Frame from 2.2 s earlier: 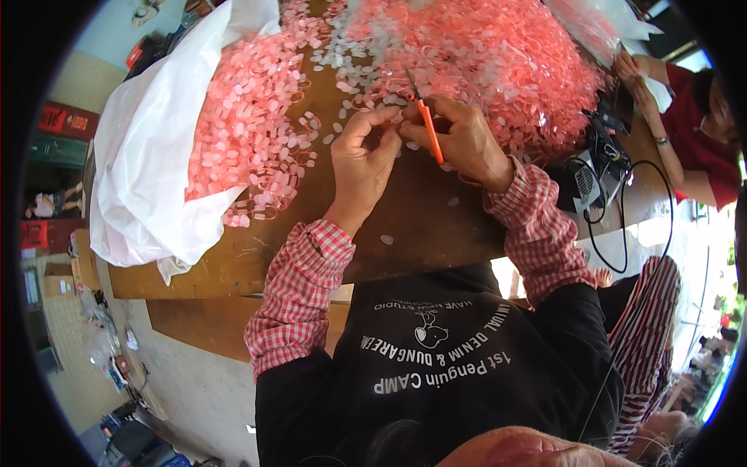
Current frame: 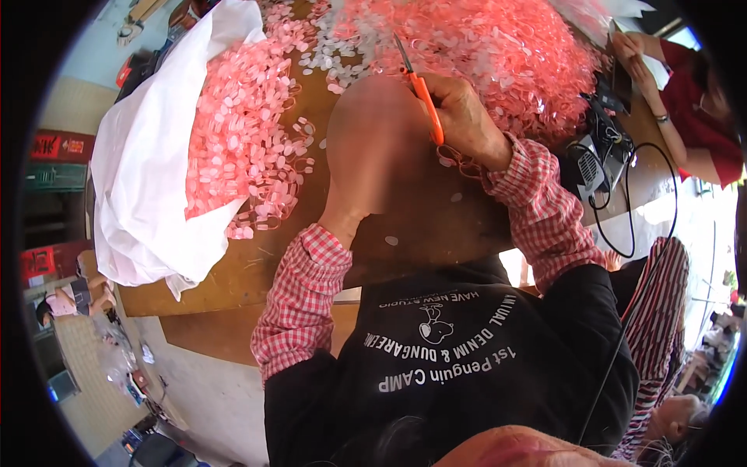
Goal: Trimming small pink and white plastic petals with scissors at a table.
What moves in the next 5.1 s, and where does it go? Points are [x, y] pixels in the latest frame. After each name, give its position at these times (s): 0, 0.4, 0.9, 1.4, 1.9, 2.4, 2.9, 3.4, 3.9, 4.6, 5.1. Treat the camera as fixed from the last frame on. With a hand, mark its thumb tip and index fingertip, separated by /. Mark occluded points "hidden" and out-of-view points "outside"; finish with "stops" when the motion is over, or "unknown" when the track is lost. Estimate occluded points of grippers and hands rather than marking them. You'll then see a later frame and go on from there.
orange-handled scissors: [421, 91] [415, 114] [406, 124] [405, 125] [405, 124] [406, 125] [407, 120] [426, 103] [438, 98] [457, 82] [450, 76]
pink plastic petal piece: hidden [366, 104] [371, 107] [370, 105] [369, 104] [373, 100] [371, 97] [379, 107] [404, 114] hidden hidden
left hand: [384, 124]/[395, 112] [356, 113]/[372, 106] [369, 119]/[371, 107] [369, 120]/[374, 118] [365, 116]/[368, 113] [373, 118]/[369, 106] [374, 115]/[369, 104] [378, 117]/[374, 100] [393, 125]/[396, 115] [406, 159]/[402, 112] [320, 96]/[322, 82]
right hand: [394, 104]/[395, 103] [406, 147]/[420, 99] [397, 159]/[418, 110] [393, 145]/[422, 115] [394, 140]/[423, 124] [392, 141]/[424, 117] [397, 130]/[425, 121] [402, 115]/[419, 106] [417, 101]/[422, 98] [437, 84]/[468, 83] [434, 90]/[469, 79]

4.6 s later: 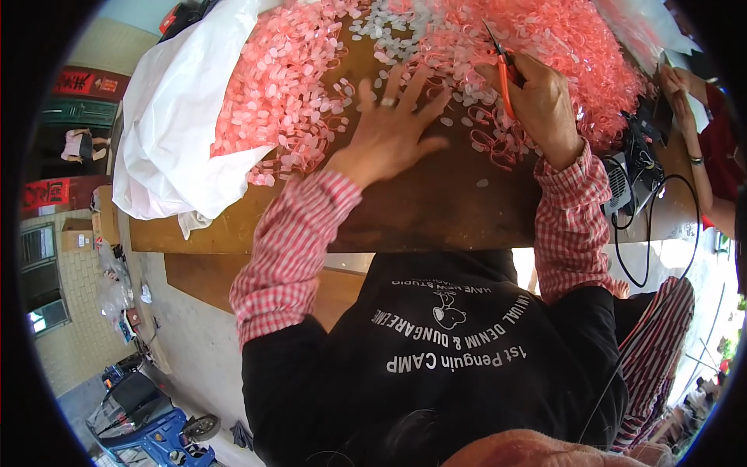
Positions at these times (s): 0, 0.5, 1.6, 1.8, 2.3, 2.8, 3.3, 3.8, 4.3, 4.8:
orange-handled scissors: [503, 72] [498, 64] [459, 97] [459, 96] [457, 98] [474, 93] [457, 90] [447, 93] [490, 65] [458, 95]
pink plastic petal piece: hidden hidden hidden hidden hidden hidden hidden hidden [436, 79] [412, 73]
left hand: [440, 138]/[444, 92] [366, 63]/[370, 49] [419, 76]/[432, 69] [413, 74]/[430, 68] [411, 74]/[427, 68] [425, 82]/[429, 69] [441, 107]/[447, 85] [436, 106]/[440, 89] [436, 93]/[435, 86] [425, 83]/[423, 85]
right hand: [483, 70]/[514, 76] [480, 74]/[515, 72] [441, 127]/[464, 82] [436, 127]/[466, 86] [436, 120]/[467, 85] [450, 102]/[470, 89] [458, 99]/[458, 77] [449, 101]/[459, 82] [473, 78]/[496, 64] [445, 116]/[467, 84]

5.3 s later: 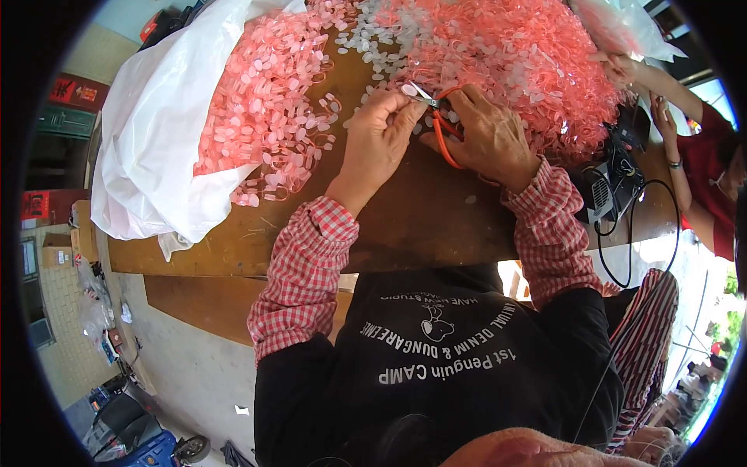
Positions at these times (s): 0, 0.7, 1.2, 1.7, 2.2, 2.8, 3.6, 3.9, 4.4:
orange-handled scissors: [441, 116] [438, 119] [444, 106] [432, 107] [467, 97] [547, 79] [542, 168] [435, 194] [408, 217]
pink plastic petal piece: [409, 90] [410, 92] [426, 103] [421, 107] [429, 103] hidden hidden hidden hidden
left hand: [420, 104]/[417, 110] [418, 108]/[409, 110] [422, 120]/[423, 113] [418, 117]/[422, 113] [419, 113]/[420, 107] [423, 116]/[403, 79] [465, 91]/[446, 44] [422, 46]/[393, 24] [467, 50]/[434, 31]
right hand: [429, 137]/[451, 104] [435, 127]/[455, 114] [431, 119]/[435, 98] [425, 115]/[434, 105] [460, 87]/[455, 92] [529, 67]/[524, 60] [519, 161]/[518, 159] [430, 209]/[438, 191] [413, 227]/[415, 203]

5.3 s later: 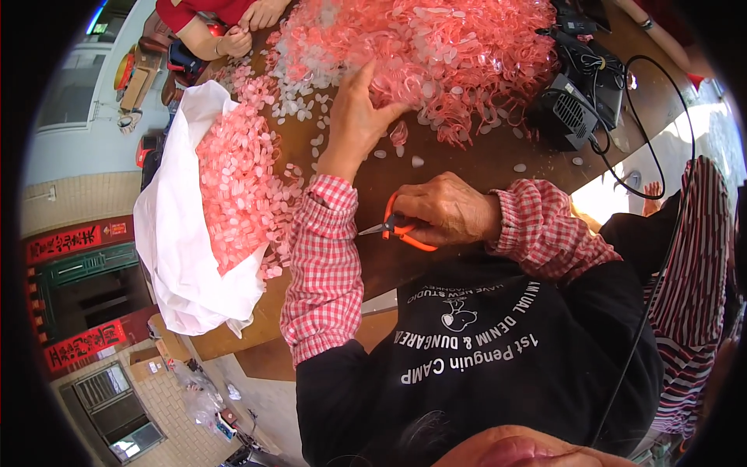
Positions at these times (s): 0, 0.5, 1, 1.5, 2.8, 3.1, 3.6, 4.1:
orange-handled scissors: [393, 228] [392, 222] [308, 141] [321, 110] [358, 141] [363, 140] stops
left hand: [409, 103]/[372, 60] [326, 70]/[309, 51] [231, 165]/[224, 159] [303, 138]/[294, 137] [314, 143]/[316, 124] [313, 142]/[313, 124] [320, 141]/[320, 122] [316, 141]/[321, 123]
right hand: [406, 233]/[399, 214] [405, 233]/[398, 213] [311, 148]/[317, 135] [317, 121]/[330, 105] [357, 170]/[364, 121] [363, 173]/[368, 121] [358, 170]/[373, 127] [355, 154]/[377, 123]

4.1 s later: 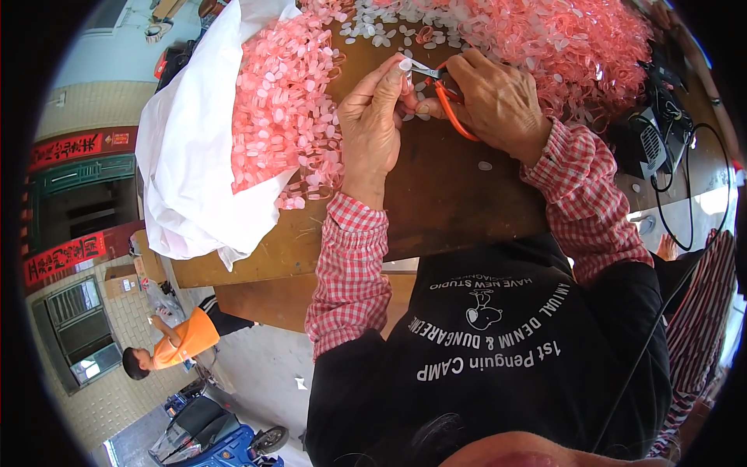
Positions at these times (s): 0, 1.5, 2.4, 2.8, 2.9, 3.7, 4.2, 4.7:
orange-handled scissors: [444, 88] [474, 51] [447, 71] [442, 88] [441, 88] [440, 92] [457, 60] [459, 51]
pink plastic petal piece: hidden [422, 70] [393, 62] [407, 62] [410, 63] [408, 65] [431, 71] [441, 62]
left hand: [395, 73]/[402, 57] [428, 89]/[429, 84] [407, 79]/[406, 80] [420, 80]/[413, 82] [421, 80]/[415, 83] [419, 78]/[412, 83] [423, 78]/[430, 85] [432, 76]/[431, 77]
right hand: [428, 102]/[460, 79] [452, 69]/[452, 52] [438, 94]/[463, 66] [426, 113]/[457, 82] [427, 109]/[458, 84] [435, 95]/[463, 90] [432, 85]/[433, 64] [451, 61]/[456, 50]

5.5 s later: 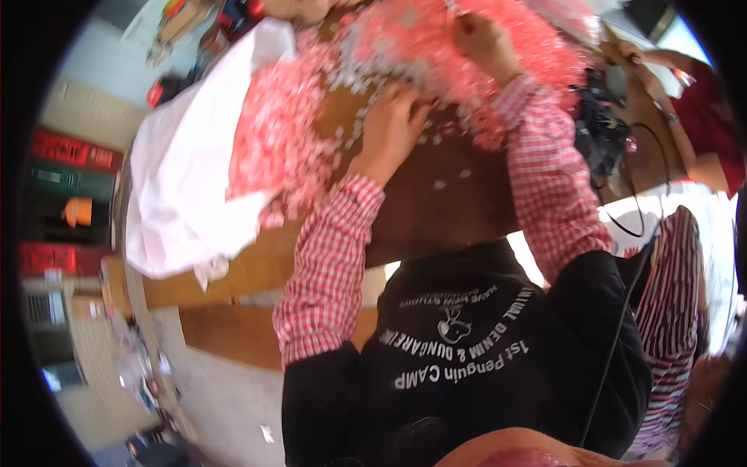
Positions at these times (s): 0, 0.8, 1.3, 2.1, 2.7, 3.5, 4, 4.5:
orange-handled scissors: [455, 14] [437, 92] [421, 104] [409, 118] [407, 128] [411, 130] [421, 110] [416, 120]
pink plastic petal piece: hidden hidden [363, 103] [375, 107] [385, 109] [387, 109] [391, 115] [405, 126]
left hand: [424, 108]/[420, 106] [294, 119]/[293, 113] [351, 105]/[350, 102] [380, 119]/[380, 124] [397, 120]/[388, 126] [394, 121]/[383, 126] [384, 122]/[383, 120] [400, 133]/[400, 129]
right hand: [450, 25]/[463, 31] [429, 99]/[433, 90] [409, 113]/[409, 103] [409, 130]/[413, 108] [401, 143]/[418, 116] [407, 137]/[426, 126] [408, 126]/[426, 116] [406, 130]/[417, 119]

